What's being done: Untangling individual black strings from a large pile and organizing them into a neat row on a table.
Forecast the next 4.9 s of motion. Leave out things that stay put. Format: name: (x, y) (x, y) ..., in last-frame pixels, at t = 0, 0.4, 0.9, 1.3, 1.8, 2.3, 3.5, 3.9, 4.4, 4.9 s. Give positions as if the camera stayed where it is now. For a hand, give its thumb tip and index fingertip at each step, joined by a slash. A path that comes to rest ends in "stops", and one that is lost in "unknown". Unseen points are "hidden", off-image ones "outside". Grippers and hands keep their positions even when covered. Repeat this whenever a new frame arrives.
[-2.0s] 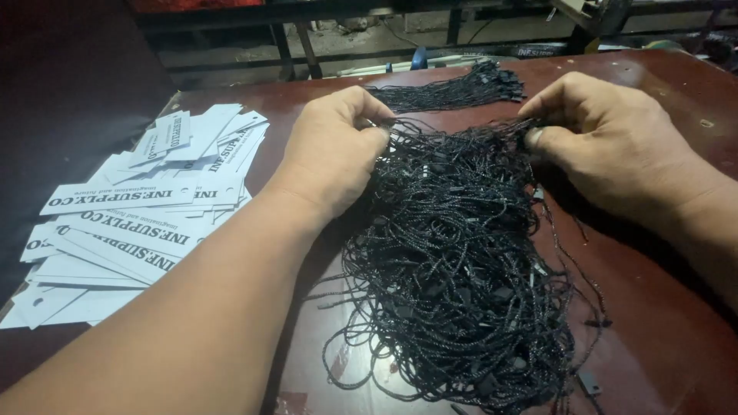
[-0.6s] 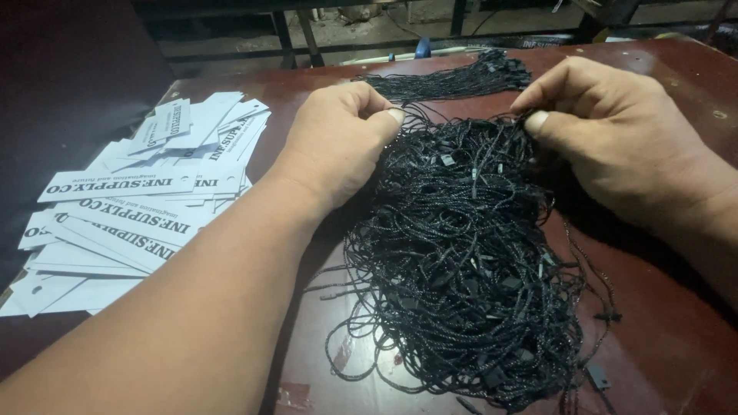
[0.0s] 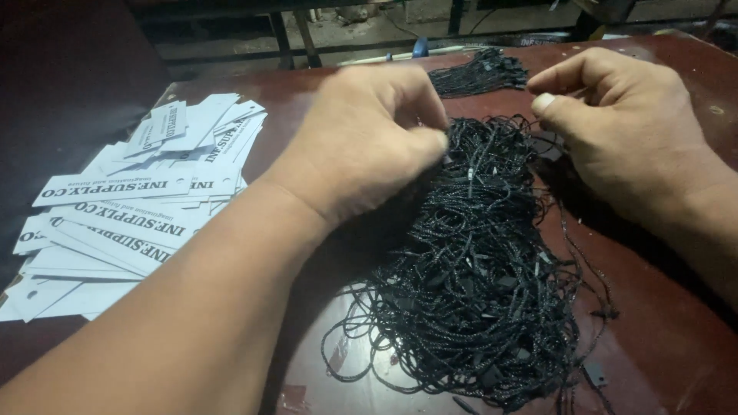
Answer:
black tag string: hidden hidden hidden (478, 143) (488, 116) (487, 97) (482, 68) (530, 100) (448, 106) (444, 106)
left hand: (437, 136)/(445, 140) (439, 171)/(451, 168) (458, 112)/(432, 130) (485, 110)/(453, 144) (474, 111)/(442, 145) (523, 133)/(519, 90) (373, 80)/(367, 116) (396, 125)/(382, 143) (395, 80)/(401, 112) (344, 101)/(348, 128)
right hand: (541, 101)/(532, 98) (543, 101)/(531, 99) (527, 105)/(519, 104) (483, 147)/(478, 116) (506, 111)/(515, 114) (498, 91)/(514, 88) (588, 63)/(586, 74) (564, 86)/(564, 94) (522, 98)/(508, 106) (536, 106)/(541, 124)

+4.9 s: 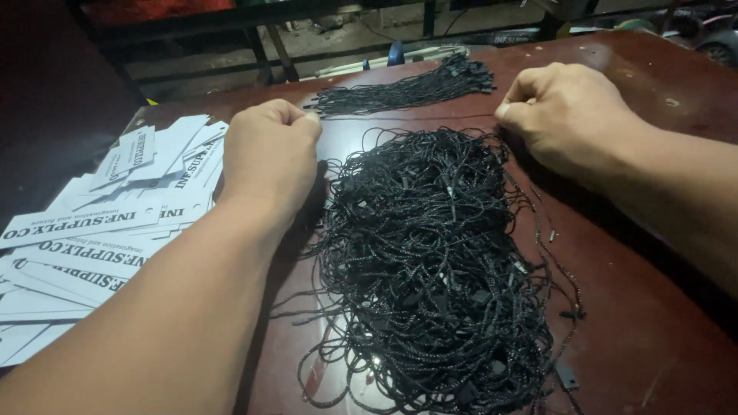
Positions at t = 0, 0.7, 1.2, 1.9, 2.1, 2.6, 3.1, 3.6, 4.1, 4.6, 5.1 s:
black tag string: (409, 118) (411, 119) (394, 120) (404, 120) (410, 122) (420, 124) (442, 127) (435, 119) (427, 110) (412, 123) (406, 126)
left hand: (309, 120)/(314, 147) (318, 129)/(330, 138) (304, 131)/(314, 130) (302, 146)/(326, 137) (309, 140)/(317, 119) (323, 123)/(328, 99) (399, 127)/(383, 55) (443, 115)/(436, 49) (333, 95)/(350, 117) (320, 129)/(325, 133) (301, 149)/(322, 133)
right hand: (499, 111)/(506, 128) (498, 111)/(501, 121) (510, 109)/(503, 117) (491, 109)/(479, 99) (497, 105)/(490, 101) (498, 114)/(513, 132) (491, 102)/(504, 105) (472, 75)/(470, 72) (512, 90)/(509, 87) (484, 105)/(486, 109) (501, 119)/(485, 115)

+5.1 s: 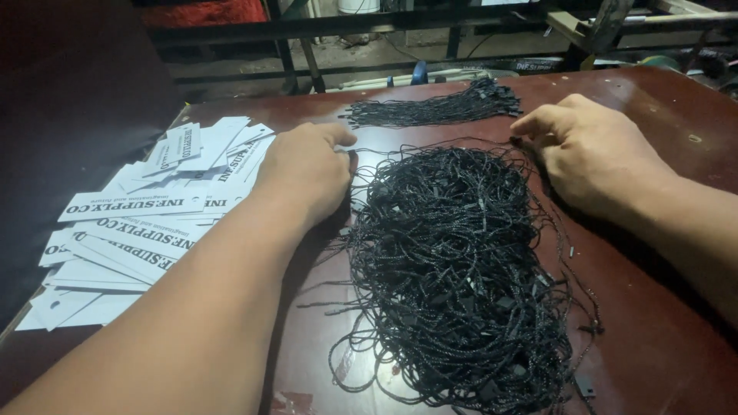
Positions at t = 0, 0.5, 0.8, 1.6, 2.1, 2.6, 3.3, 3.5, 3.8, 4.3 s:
black tag string: (436, 143) (438, 132) (439, 124) (439, 122) hidden hidden hidden hidden hidden hidden
left hand: (337, 156)/(356, 143) (382, 135)/(361, 138) (390, 127)/(359, 128) (391, 128)/(361, 122) (389, 131)/(358, 123) (349, 109)/(337, 108) (406, 179)/(400, 188) (346, 157)/(364, 159) (398, 176)/(377, 190) (362, 195)/(360, 193)
right hand: (527, 143)/(511, 139) (519, 128)/(515, 132) (512, 133)/(499, 130) (496, 144)/(498, 138) (506, 125)/(536, 84) (526, 141)/(519, 139) (531, 152)/(521, 154) stops

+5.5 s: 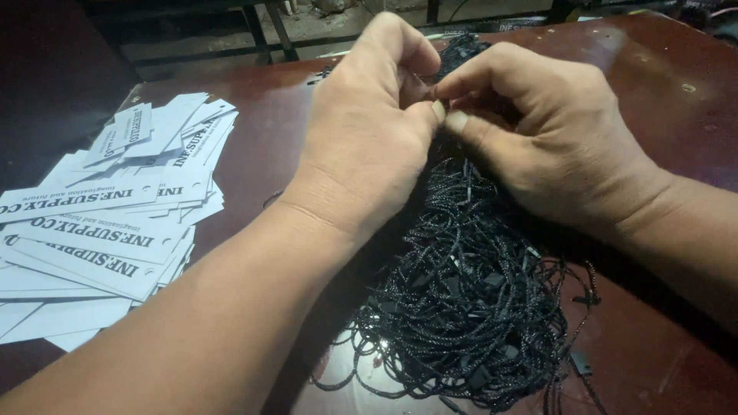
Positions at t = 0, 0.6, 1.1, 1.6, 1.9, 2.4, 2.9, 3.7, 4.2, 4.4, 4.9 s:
black tag string: (443, 110) (458, 107) (447, 102) (464, 82) (472, 89) (466, 92) (462, 92) (452, 76) (461, 77) (453, 76) (418, 81)
left hand: (431, 111)/(431, 74) (432, 127)/(423, 140) (413, 90)/(390, 118) (416, 110)/(409, 129) (439, 128)/(381, 121) (422, 79)/(396, 68) (398, 93)/(391, 61) (363, 84)/(357, 106) (392, 82)/(386, 115) (374, 97)/(345, 112) (313, 87)/(317, 104)
right hand: (438, 118)/(442, 100) (489, 88)/(492, 101) (487, 90)/(471, 87) (529, 60)/(513, 64) (550, 64)/(538, 56) (517, 76)/(509, 77) (518, 61)/(514, 74) (543, 52)/(538, 60) (539, 57)/(536, 70) (540, 55)/(542, 67) (522, 65)/(520, 81)

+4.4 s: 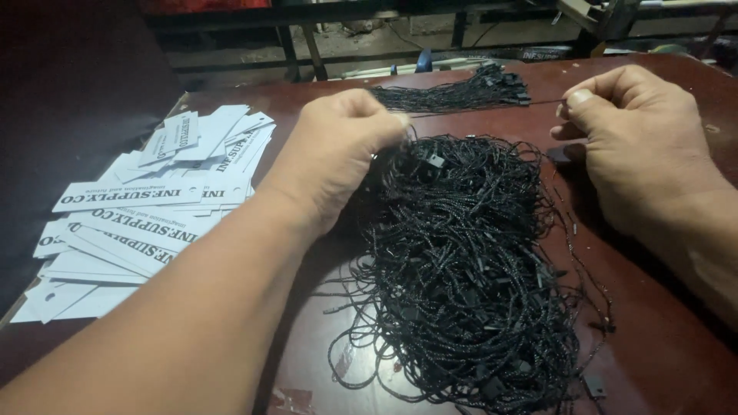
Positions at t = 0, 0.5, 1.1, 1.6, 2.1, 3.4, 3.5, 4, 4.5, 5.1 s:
black tag string: (484, 108) (449, 109) (394, 116) (403, 121) (432, 123) (393, 128) (387, 128) (382, 129) (383, 128) hidden
left hand: (410, 124)/(384, 136) (352, 109)/(353, 125) (321, 115)/(338, 111) (349, 127)/(355, 119) (349, 131)/(356, 125) (331, 155)/(337, 161) (328, 153)/(330, 161) (331, 147)/(330, 155) stops
right hand: (567, 93)/(568, 104) (549, 100)/(546, 115) (547, 112)/(541, 117) (468, 122)/(431, 108) (532, 124)/(500, 115) (463, 123)/(456, 106) (461, 118)/(456, 108) (441, 107)/(450, 98) (447, 84)/(460, 98) (516, 101)/(500, 100)

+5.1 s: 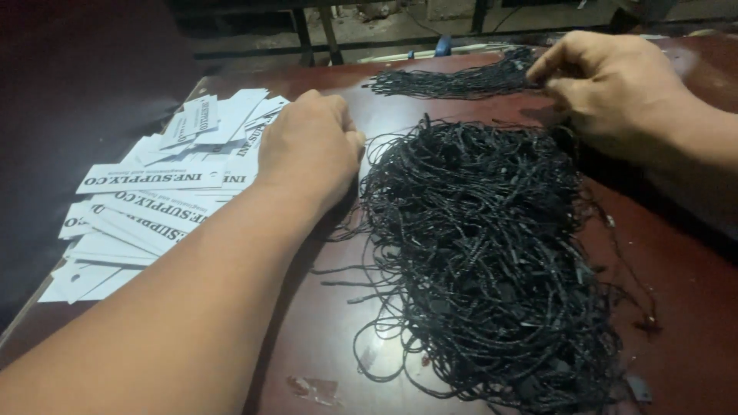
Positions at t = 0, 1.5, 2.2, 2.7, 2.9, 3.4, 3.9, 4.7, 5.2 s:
black tag string: hidden (489, 118) (462, 115) (466, 116) (467, 111) (469, 109) (471, 102) (468, 94) hidden
left hand: (354, 134)/(347, 140) (397, 128)/(382, 128) (383, 128)/(380, 98) (382, 128)/(380, 112) (384, 126)/(377, 113) (384, 116)/(372, 112) (387, 108)/(379, 113) (411, 107)/(376, 95) (376, 85)/(350, 67)
right hand: (547, 86)/(529, 84) (571, 99)/(577, 110) (552, 127)/(534, 115) (562, 113)/(553, 108) (560, 106)/(560, 109) (564, 97)/(560, 108) (554, 99)/(552, 94) (544, 105)/(546, 85) (574, 92)/(579, 70)

